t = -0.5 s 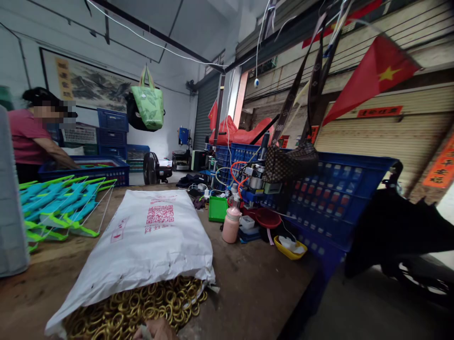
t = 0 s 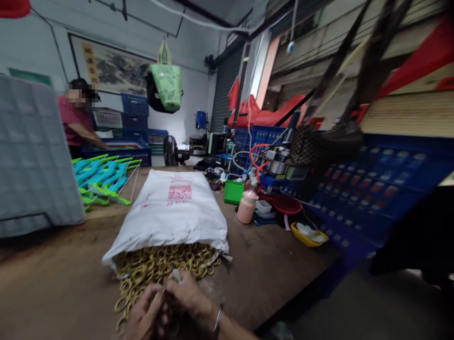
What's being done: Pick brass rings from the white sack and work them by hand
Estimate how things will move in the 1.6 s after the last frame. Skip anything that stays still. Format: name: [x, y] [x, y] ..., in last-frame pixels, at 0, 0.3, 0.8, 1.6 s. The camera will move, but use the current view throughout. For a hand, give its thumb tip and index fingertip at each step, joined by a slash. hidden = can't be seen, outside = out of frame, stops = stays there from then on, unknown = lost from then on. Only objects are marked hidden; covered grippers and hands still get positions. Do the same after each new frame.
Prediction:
left hand: [168, 288]/[166, 296] [168, 292]/[168, 298] [161, 301]/[160, 308] [160, 309]/[160, 320]
right hand: [167, 285]/[170, 290] [167, 284]/[169, 293] [168, 282]/[169, 293] [181, 293]/[177, 297]

